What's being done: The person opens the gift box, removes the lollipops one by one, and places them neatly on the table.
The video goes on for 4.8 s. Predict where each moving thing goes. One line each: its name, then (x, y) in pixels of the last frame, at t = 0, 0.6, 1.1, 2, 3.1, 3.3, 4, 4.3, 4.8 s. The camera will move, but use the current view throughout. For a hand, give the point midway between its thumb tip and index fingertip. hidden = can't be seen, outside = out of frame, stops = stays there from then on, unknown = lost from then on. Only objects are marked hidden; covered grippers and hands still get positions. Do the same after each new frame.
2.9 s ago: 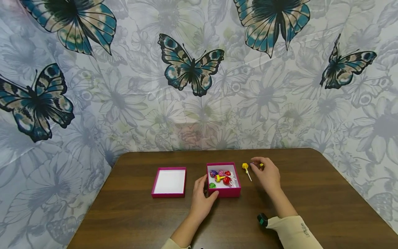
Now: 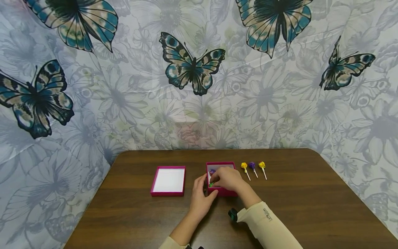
green lollipop: (212, 185) (212, 183) (214, 173) (214, 184) (215, 174) (218, 171) (241, 159) (253, 160) (267, 164)
right hand: (211, 186) (212, 184) (214, 173) (212, 185) (215, 175) (218, 171) (241, 159) (254, 159) (269, 161)

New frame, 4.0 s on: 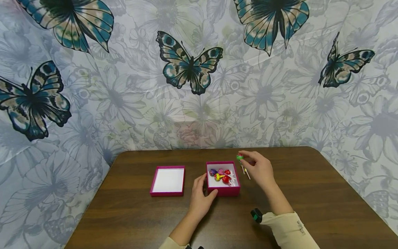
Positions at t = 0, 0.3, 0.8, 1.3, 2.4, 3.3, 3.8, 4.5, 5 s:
green lollipop: (240, 158) (252, 159) (266, 163) (272, 163) stops
right hand: (241, 158) (253, 158) (268, 160) (273, 162) (272, 163) (273, 164) (271, 156) (242, 158) (228, 165)

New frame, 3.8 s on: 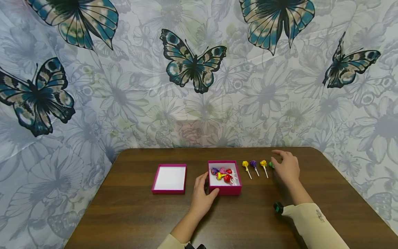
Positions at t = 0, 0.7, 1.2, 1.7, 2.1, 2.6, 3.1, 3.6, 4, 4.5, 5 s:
pink lollipop: (223, 170) (223, 170) (223, 170) (223, 170) (222, 170) (222, 170) (222, 170) (222, 169) (222, 168) (223, 165) (233, 159)
right hand: (273, 156) (244, 157) (229, 164) (224, 168) (222, 169) (221, 170) (221, 171) (221, 171) (221, 169) (224, 164) (234, 158)

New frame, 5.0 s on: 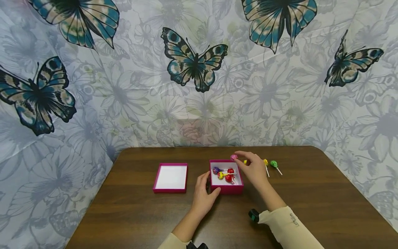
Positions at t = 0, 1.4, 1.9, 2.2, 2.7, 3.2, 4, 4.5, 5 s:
pink lollipop: (234, 158) (281, 156) (287, 160) (285, 162) stops
right hand: (235, 157) (283, 156) (290, 159) (289, 161) (287, 163) (287, 164) (288, 164) (293, 163) (293, 150)

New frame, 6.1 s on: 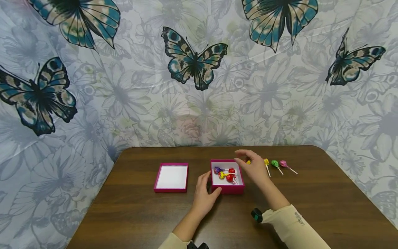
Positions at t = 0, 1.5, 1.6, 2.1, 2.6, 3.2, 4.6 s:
yellow and red lollipop: (222, 175) (222, 175) (222, 175) (221, 175) (221, 174) (220, 172) (233, 157)
right hand: (236, 157) (221, 175) (220, 175) (221, 177) (220, 177) (219, 175) (232, 158)

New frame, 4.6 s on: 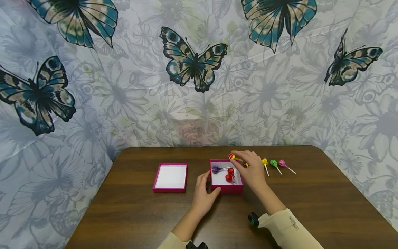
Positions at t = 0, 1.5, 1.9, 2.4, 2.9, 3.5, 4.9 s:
yellow and red lollipop: (233, 157) (288, 169) (291, 173) (292, 177) stops
right hand: (232, 158) (290, 170) (293, 174) (293, 179) (292, 181) (292, 180) (300, 172)

